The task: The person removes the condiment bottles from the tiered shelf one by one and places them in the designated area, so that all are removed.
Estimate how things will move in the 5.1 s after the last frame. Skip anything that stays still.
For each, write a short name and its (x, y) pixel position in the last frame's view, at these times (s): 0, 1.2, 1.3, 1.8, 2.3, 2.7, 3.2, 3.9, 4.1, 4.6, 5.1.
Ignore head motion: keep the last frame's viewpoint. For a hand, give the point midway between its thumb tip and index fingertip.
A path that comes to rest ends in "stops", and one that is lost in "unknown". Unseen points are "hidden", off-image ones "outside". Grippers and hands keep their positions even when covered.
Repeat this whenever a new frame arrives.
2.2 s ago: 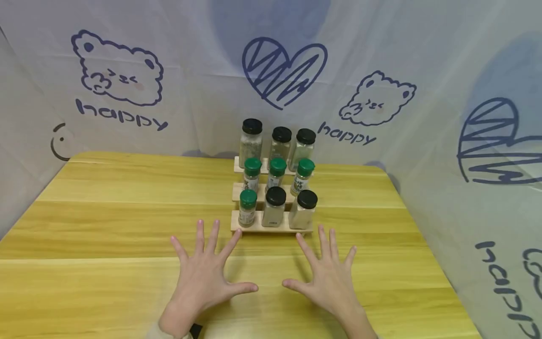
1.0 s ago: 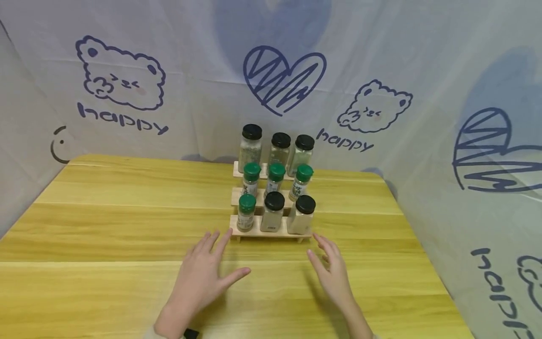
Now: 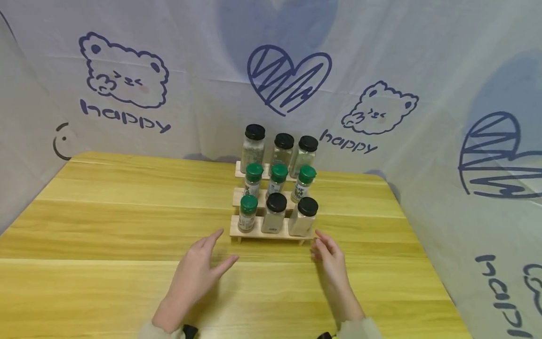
small green-capped spice bottle: (248, 214) (248, 214) (248, 214) (248, 214) (248, 214) (248, 213) (248, 214) (238, 215) (234, 216) (221, 211) (218, 204)
left hand: (231, 239) (234, 225) (236, 222) (242, 209) (247, 203) (250, 203) (252, 204) (242, 205) (238, 207) (227, 202) (221, 195)
right hand: (312, 232) (307, 224) stops

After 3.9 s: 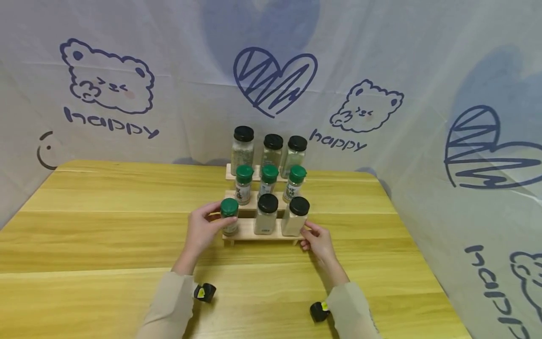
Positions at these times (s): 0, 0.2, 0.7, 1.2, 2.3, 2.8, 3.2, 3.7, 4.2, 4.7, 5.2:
small green-capped spice bottle: (229, 218) (226, 219) (212, 215) (209, 207) (216, 194) stops
left hand: (234, 207) (229, 210) (217, 205) (212, 198) (219, 186) (219, 183) (220, 184) (214, 186) (212, 189) (216, 190) (229, 191)

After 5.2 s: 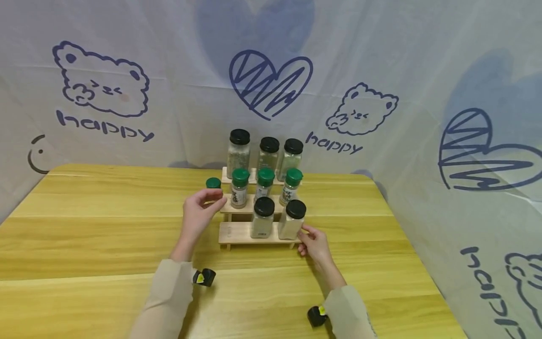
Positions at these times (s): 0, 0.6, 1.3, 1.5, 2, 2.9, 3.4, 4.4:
black-capped jar of grayish powder: (263, 218) (263, 218) (263, 218) (262, 218) (263, 218) (262, 218) (258, 219) (245, 219)
left hand: (225, 194) (244, 200) (260, 204) (262, 205) (264, 207) (261, 207) (259, 207) (246, 207)

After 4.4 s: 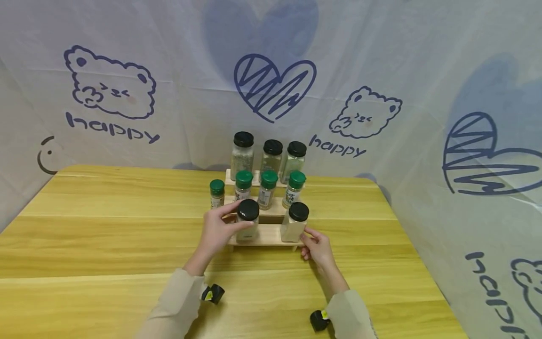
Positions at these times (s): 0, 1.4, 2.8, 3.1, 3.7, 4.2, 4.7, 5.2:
black-capped jar of grayish powder: (248, 220) (214, 215) (195, 198) (197, 196) stops
left hand: (249, 209) (213, 204) (196, 188) (197, 187) (202, 186) (201, 184) (201, 185) (196, 184)

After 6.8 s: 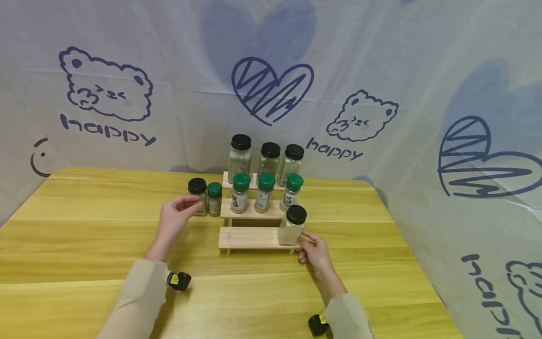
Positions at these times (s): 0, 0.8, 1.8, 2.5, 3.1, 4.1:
left hand: (204, 198) (230, 207) (265, 213) (280, 212) (290, 213) (293, 213)

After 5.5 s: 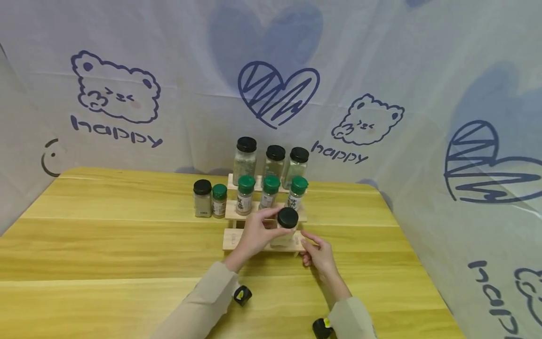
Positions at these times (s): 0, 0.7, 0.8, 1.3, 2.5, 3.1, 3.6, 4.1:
black-capped jar of beige powder: (284, 229) (270, 226) (267, 226) (248, 221) (211, 217) (193, 216) (183, 212) (179, 203)
left hand: (285, 216) (270, 214) (267, 213) (249, 210) (211, 205) (193, 206) (184, 201) (181, 194)

